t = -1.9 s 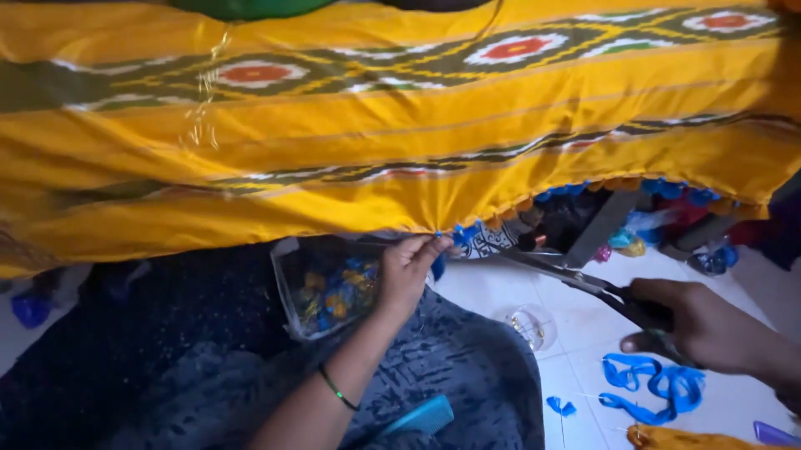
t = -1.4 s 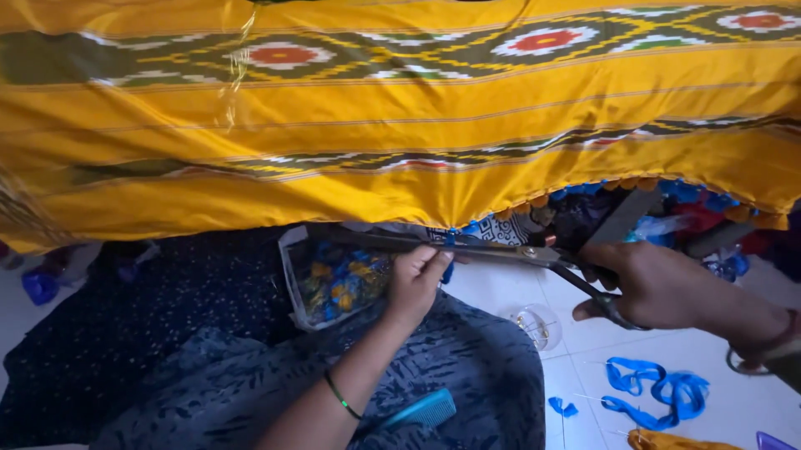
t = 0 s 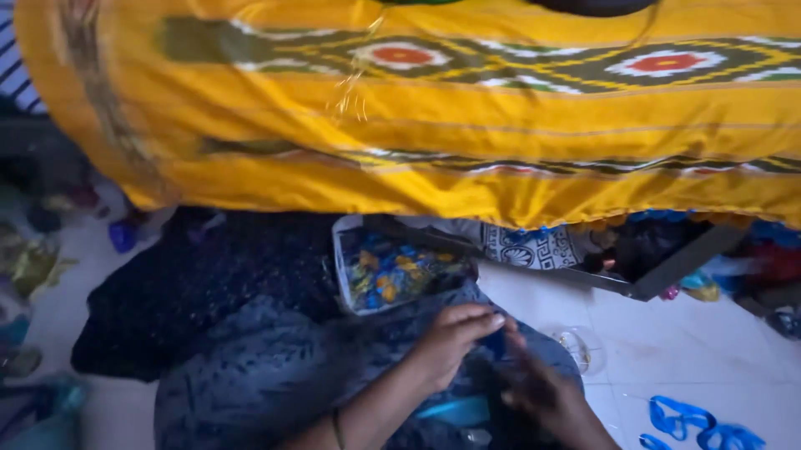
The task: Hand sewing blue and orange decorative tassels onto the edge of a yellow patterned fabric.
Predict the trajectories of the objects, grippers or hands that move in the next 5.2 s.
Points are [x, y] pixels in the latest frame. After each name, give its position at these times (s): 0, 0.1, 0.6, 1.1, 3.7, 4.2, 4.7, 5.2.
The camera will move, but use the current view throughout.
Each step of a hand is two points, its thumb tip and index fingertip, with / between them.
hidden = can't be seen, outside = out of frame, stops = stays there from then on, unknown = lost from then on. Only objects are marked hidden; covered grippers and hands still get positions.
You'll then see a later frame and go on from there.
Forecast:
short blue thread bundle: [497, 340] [503, 342] [438, 286] [515, 308] [570, 379] stops
left hand: [494, 320]/[508, 329] [495, 315]/[509, 326] [417, 294]/[417, 281] [453, 319]/[445, 315] [529, 209]/[549, 206] [478, 237]/[494, 228] [373, 285]/[387, 280] [286, 300]/[303, 295]
right hand: [514, 406]/[519, 352] [489, 386]/[489, 352] [486, 306]/[489, 301] [573, 284]/[571, 285] unknown

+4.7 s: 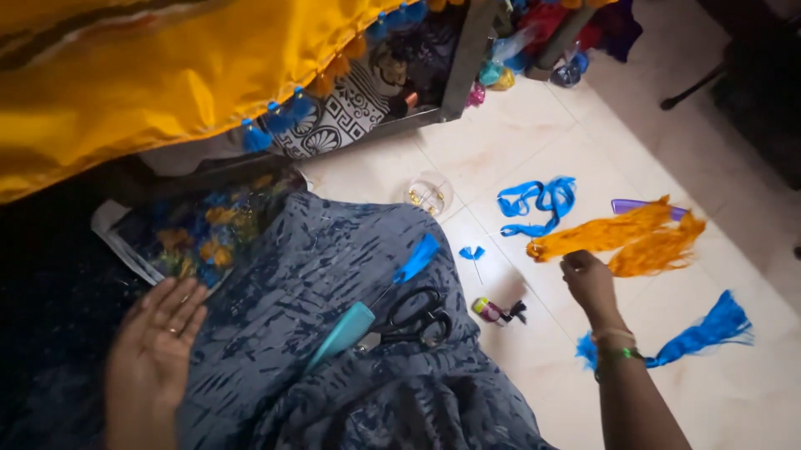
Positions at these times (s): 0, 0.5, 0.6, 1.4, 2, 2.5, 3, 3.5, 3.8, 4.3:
orange thread bundle with needle: [613, 235] [613, 235] [613, 235] [613, 235] [602, 239] [525, 250] [269, 221] [419, 164] [171, 377] outside
long looped blue thread skein: [538, 205] [538, 205] [538, 205] [527, 202] [528, 220] stops
left hand: [150, 297]/[177, 278] [75, 370]/[106, 346] [75, 372]/[106, 349] [113, 371]/[132, 357] [137, 365]/[158, 348] [203, 292]/[233, 283] [259, 325]/[264, 333] [262, 318]/[268, 311] [76, 354]/[49, 276] outside
right hand: [562, 260]/[565, 256] [518, 245]/[525, 243] [507, 241]/[517, 240] [537, 223]/[536, 216] [527, 278]/[526, 274] [572, 231]/[562, 205] unknown

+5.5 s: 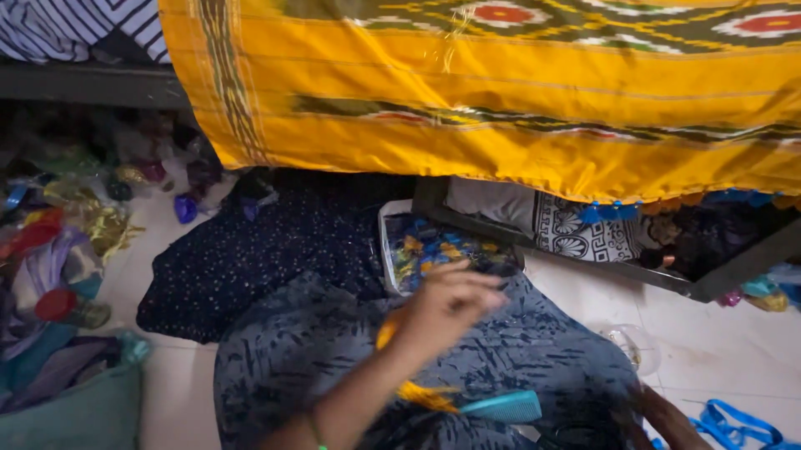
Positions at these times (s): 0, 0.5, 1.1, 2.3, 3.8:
teal comb: [501, 408] [501, 408] hidden [712, 351] [661, 334]
orange thread bundle with needle: [403, 375] [538, 353] [566, 368] [558, 371] [514, 366]
left hand: [489, 297]/[496, 295] [468, 307]/[485, 295] [475, 326]/[486, 330] [459, 350]/[459, 358] [403, 344]/[406, 350]
right hand: [593, 414]/[599, 376] [625, 389]/[614, 389] [545, 424]/[536, 404] [695, 408]/[693, 406] [658, 389]/[662, 382]

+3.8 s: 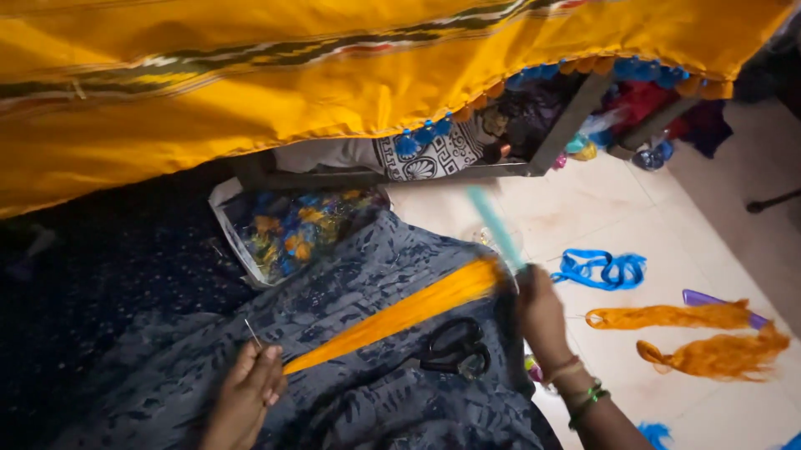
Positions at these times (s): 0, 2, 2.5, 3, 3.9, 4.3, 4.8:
teal comb: [499, 238] [388, 387] [418, 352] [442, 324] stops
orange thread bundle with needle: [394, 318] hidden [59, 356] [188, 295] [561, 204] [565, 236] hidden
yellow patterned fabric: [338, 75] [338, 75] [338, 75] [338, 75] [338, 75] [338, 75] [312, 80]
right hand: [514, 284]/[516, 276] [461, 383]/[432, 345] unknown

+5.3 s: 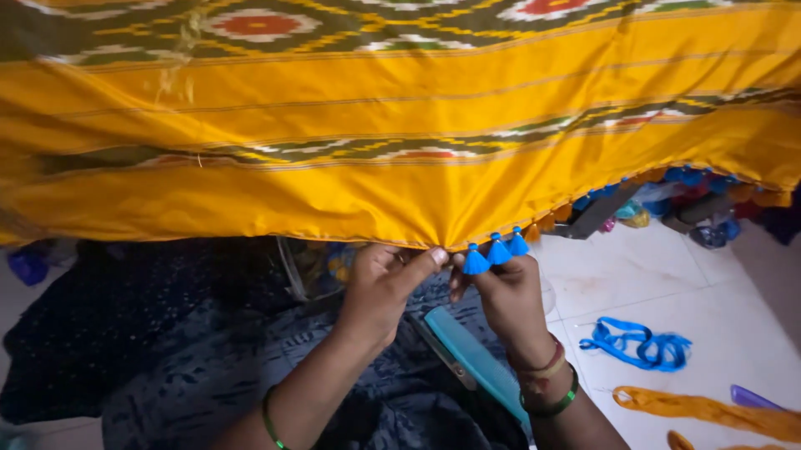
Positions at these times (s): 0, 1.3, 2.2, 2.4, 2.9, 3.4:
orange thread bundle with needle: hidden hidden [447, 262] [446, 257] [473, 254] [476, 261]
yellow patterned fabric: [388, 119] [382, 112] [270, 80] [278, 77] [228, 91] [252, 88]
left hand: [437, 257]/[444, 248] [442, 273]/[448, 256] [446, 246]/[458, 245] [443, 233]/[459, 246] [460, 245]/[481, 256] [459, 243]/[479, 248]
right hand: [463, 262]/[455, 261] [476, 266]/[461, 269] [482, 239]/[487, 225] [466, 244]/[474, 236] [508, 214]/[516, 216] [521, 204]/[520, 212]

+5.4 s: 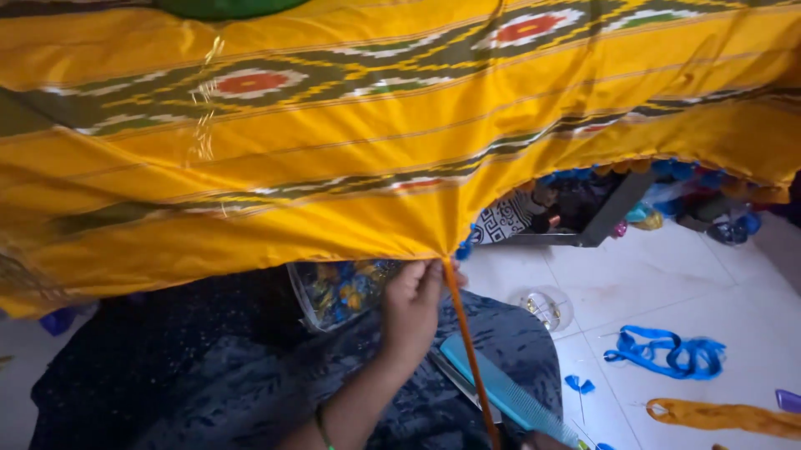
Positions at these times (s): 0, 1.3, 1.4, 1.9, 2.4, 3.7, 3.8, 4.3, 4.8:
teal comb: [503, 391] [503, 391] [503, 391] [503, 391] hidden [486, 379] [526, 395] [551, 307] [541, 307]
orange thread bundle with needle: [468, 344] [474, 287] [469, 282] [473, 310] [449, 296] [452, 300] [451, 302] [456, 296] [460, 281]
yellow patterned fabric: [376, 138] [365, 131] [359, 135] [387, 164] [369, 127] [384, 156] [384, 159] [396, 132] [394, 131]
left hand: [438, 262]/[449, 264] [459, 257]/[459, 238] [457, 257]/[459, 239] [444, 292]/[452, 276] [445, 265]/[461, 266] [464, 253]/[471, 258] [461, 252]/[469, 255] [465, 253]/[475, 267] [467, 257]/[477, 266]
right hand: [530, 431]/[531, 431] [490, 298]/[468, 324] [489, 301]/[471, 326] [494, 294]/[464, 311] [455, 323]/[441, 341] [525, 418]/[506, 378] [532, 415]/[509, 372] [550, 307]/[512, 279] [529, 309]/[497, 300]

